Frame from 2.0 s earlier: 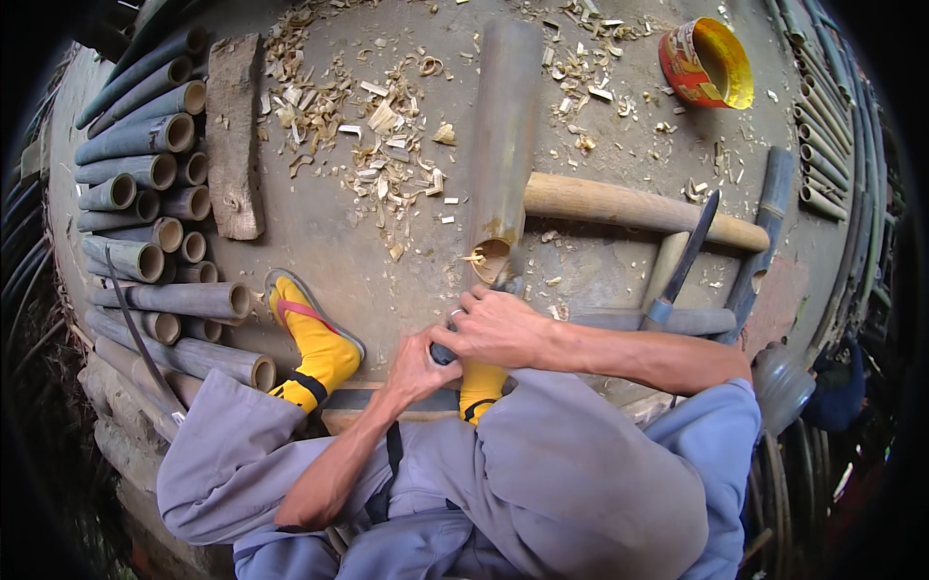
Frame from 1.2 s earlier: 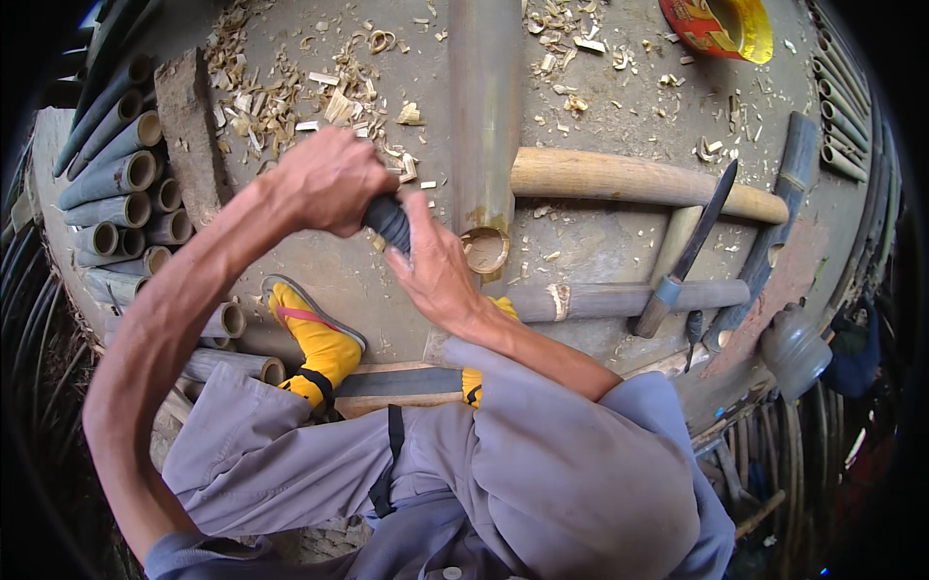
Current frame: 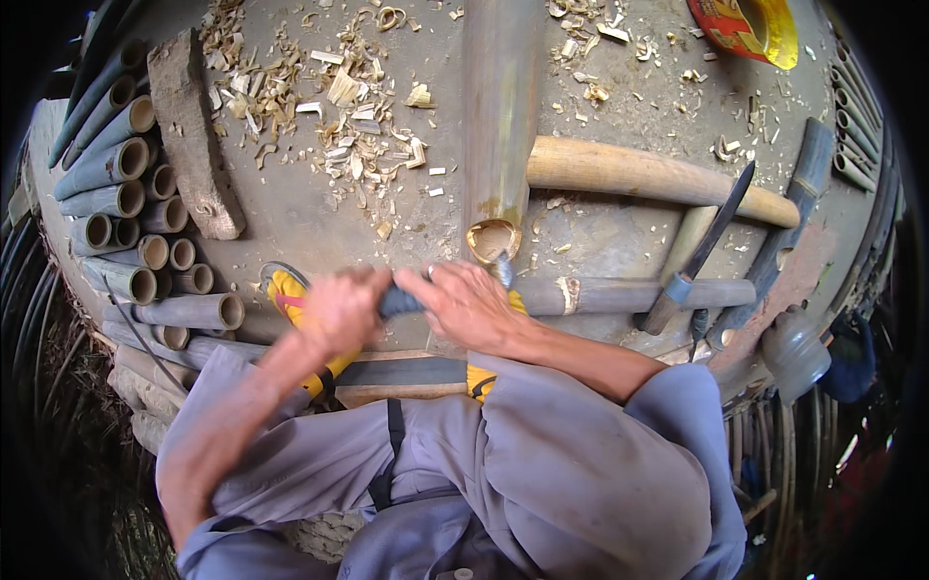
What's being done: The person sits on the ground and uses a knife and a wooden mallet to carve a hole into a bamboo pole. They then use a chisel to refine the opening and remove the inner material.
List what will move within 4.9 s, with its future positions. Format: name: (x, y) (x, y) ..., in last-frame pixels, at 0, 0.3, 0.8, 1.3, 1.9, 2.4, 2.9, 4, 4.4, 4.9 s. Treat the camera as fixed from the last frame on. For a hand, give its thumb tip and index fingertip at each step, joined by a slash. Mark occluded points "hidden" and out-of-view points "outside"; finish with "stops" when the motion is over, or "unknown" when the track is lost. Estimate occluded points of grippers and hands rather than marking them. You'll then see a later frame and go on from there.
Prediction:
curved carving knife with dark wrapped handle: (431, 297) (421, 290) (421, 283) (471, 213) (427, 227) (437, 305) (434, 292) (412, 244) (410, 240) (479, 317)
left hand: (382, 316)/(382, 286) (372, 303)/(371, 280) (399, 315)/(389, 292) (399, 189)/(413, 174) (361, 230)/(365, 209) (409, 337)/(403, 307) (416, 325)/(402, 306) (357, 263)/(358, 236) (355, 227)/(364, 213) (483, 353)/(469, 335)
right hand: (428, 311)/(407, 281) (420, 305)/(398, 275) (422, 295)/(407, 284) (448, 225)/(454, 190) (427, 240)/(419, 214) (441, 320)/(420, 302) (431, 304)/(418, 296) (422, 258)/(398, 221) (411, 256)/(405, 218) (479, 331)/(475, 326)

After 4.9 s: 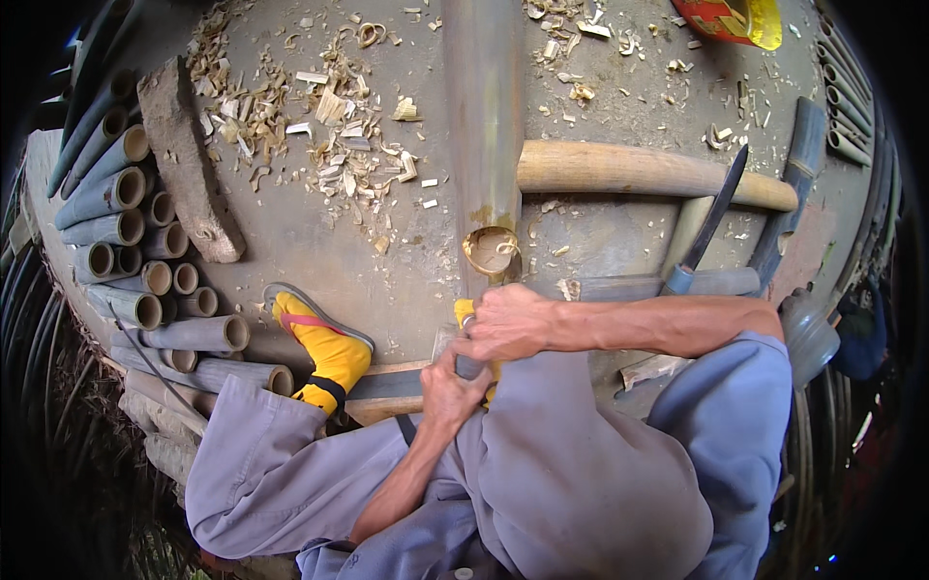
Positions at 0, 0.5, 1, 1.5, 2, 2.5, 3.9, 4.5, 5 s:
curved carving knife with dark wrapped handle: (482, 331) (428, 248) (418, 308) (539, 311) (556, 280) (573, 259) (573, 289) (500, 314) (552, 245)
left hand: (488, 366)/(474, 349) (361, 248)/(365, 230) (403, 351)/(382, 345) (556, 295)/(543, 291) (514, 256)/(542, 252) (554, 248)/(578, 239) (549, 271)/(568, 275) (504, 289)/(492, 312) (524, 240)/(548, 225)
right hand: (483, 345)/(478, 340) (430, 256)/(418, 225) (453, 321)/(440, 275) (543, 344)/(558, 302) (584, 301)/(570, 261) (622, 249)/(577, 236) (606, 308)/(574, 276) (488, 344)/(498, 316) (584, 243)/(572, 222)

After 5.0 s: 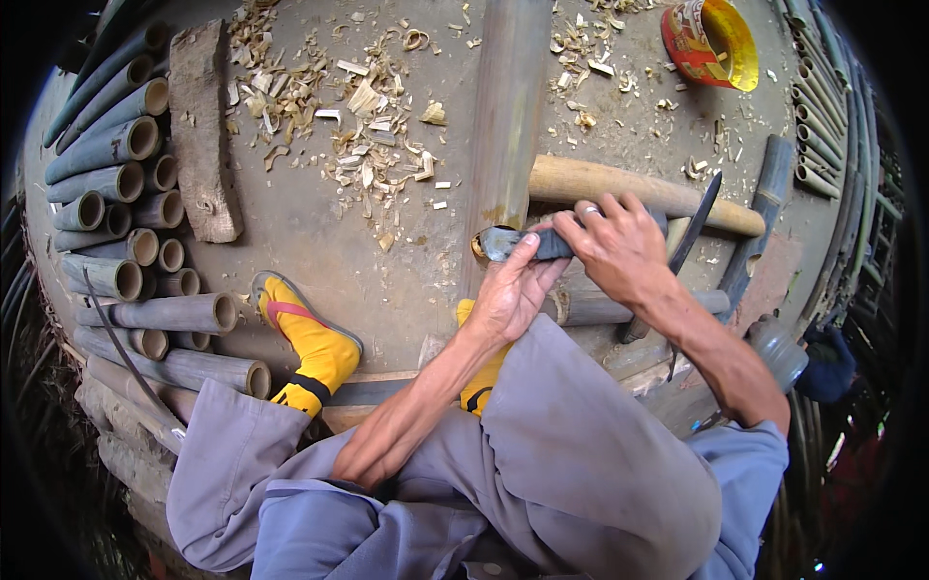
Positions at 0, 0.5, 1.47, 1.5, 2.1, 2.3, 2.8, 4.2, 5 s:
curved carving knife with dark wrapped handle: (555, 242) (558, 278) (422, 308) (427, 314) (420, 294) (419, 251) (440, 231) (525, 310) (550, 221)
left hand: (531, 235)/(551, 225) (563, 332)/(557, 289) (392, 336)/(385, 314) (400, 346)/(391, 324) (403, 337)/(390, 318) (369, 266)/(366, 236) (398, 240)/(393, 224) (524, 286)/(530, 310) (513, 226)/(534, 214)
right hand: (583, 242)/(574, 222) (560, 314)/(550, 289) (424, 319)/(405, 298) (428, 325)/(409, 307) (427, 312)/(411, 303) (423, 261)/(405, 227) (444, 255)/(446, 218) (531, 348)/(523, 301) (557, 219)/(552, 203)

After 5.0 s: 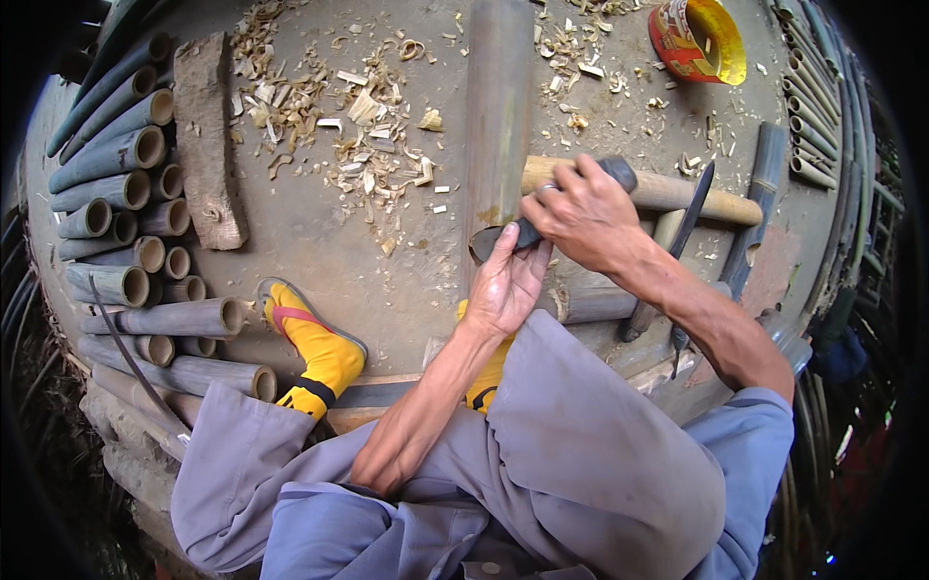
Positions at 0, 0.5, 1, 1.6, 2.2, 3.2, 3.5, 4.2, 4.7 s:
curved carving knife with dark wrapped handle: (546, 220) (547, 264) (401, 251) (475, 340) (434, 233) (541, 318) (559, 273) (568, 345) (607, 381)
left hand: (510, 226)/(531, 214) (568, 325)/(559, 277) (347, 247)/(359, 218) (483, 371)/(467, 358) (375, 233)/(385, 214) (557, 293)/(538, 293) (554, 243)/(565, 252) (553, 357)/(561, 326) (494, 278)/(494, 259)
right hand: (552, 218)/(547, 203) (544, 312)/(548, 259) (398, 276)/(396, 225) (483, 341)/(468, 340) (432, 242)/(422, 210) (539, 340)/(551, 298) (584, 296)/(581, 262) (553, 364)/(576, 347) (604, 367)/(607, 378)

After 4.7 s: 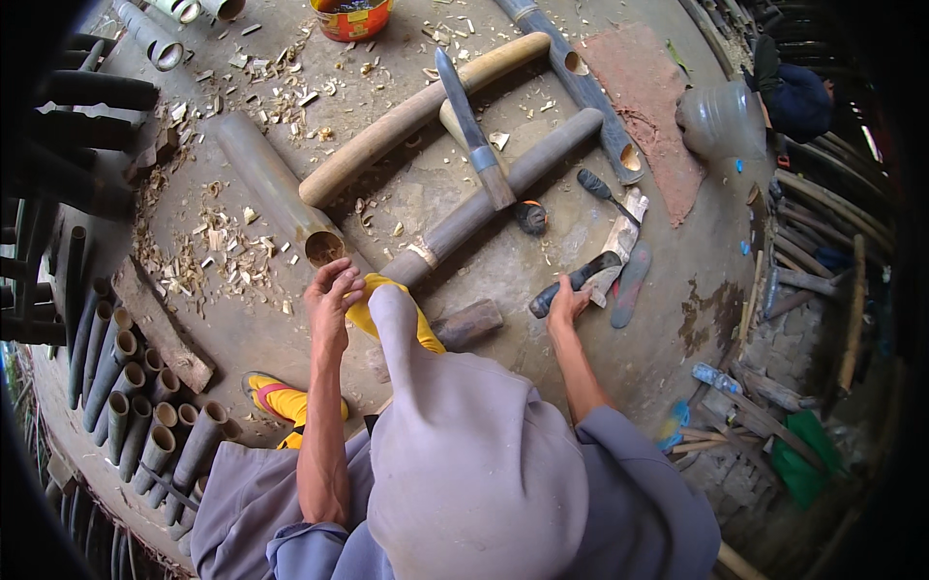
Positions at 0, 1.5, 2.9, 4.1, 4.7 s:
long bamboo pole with cut holes: (145, 32) hidden (123, 61) (232, 152) (99, 244)
left hand: (350, 272)/(347, 261) (335, 288)/(336, 281) (298, 281)/(300, 275) (311, 159)/(322, 146) (208, 204)/(121, 180)
right hand: (562, 273)/(583, 280) (431, 187)/(431, 167) (194, 94)/(211, 51) (464, 344)/(477, 294) (285, 277)/(274, 223)

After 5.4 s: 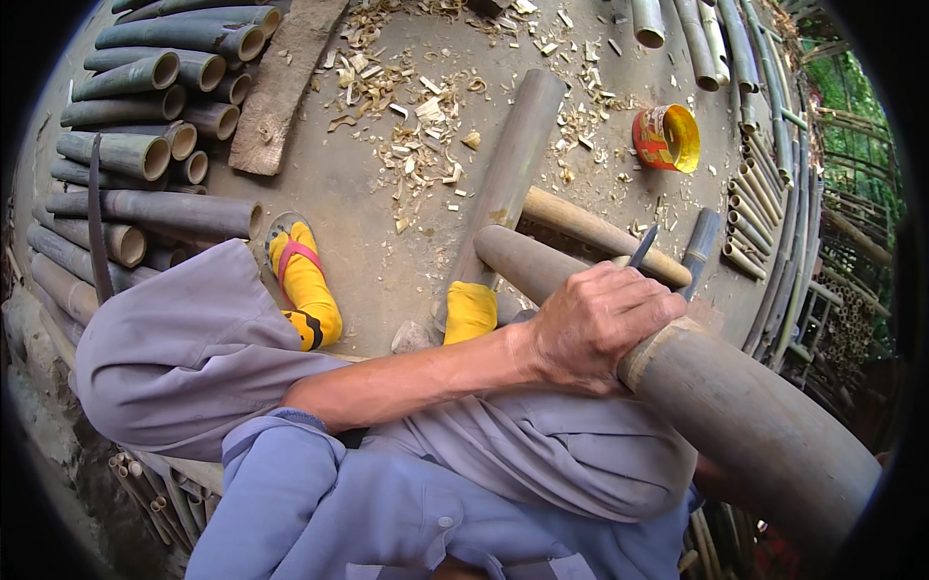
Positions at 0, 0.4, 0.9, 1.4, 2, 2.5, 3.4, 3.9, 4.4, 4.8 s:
long bamboo pole with cut holes: (668, 362) (705, 347) (649, 322) (643, 323) (661, 355) (713, 377) (625, 191) (627, 155) (596, 15) outside
left hand: (652, 373)/(684, 304) (638, 362)/(682, 281) (610, 332)/(643, 221) (584, 340)/(590, 194) (626, 375)/(633, 226) (661, 421)/(717, 310) (568, 251)/(562, 254) (553, 197)/(554, 204) (498, 71)/(524, 92) (508, 118)/(504, 121)

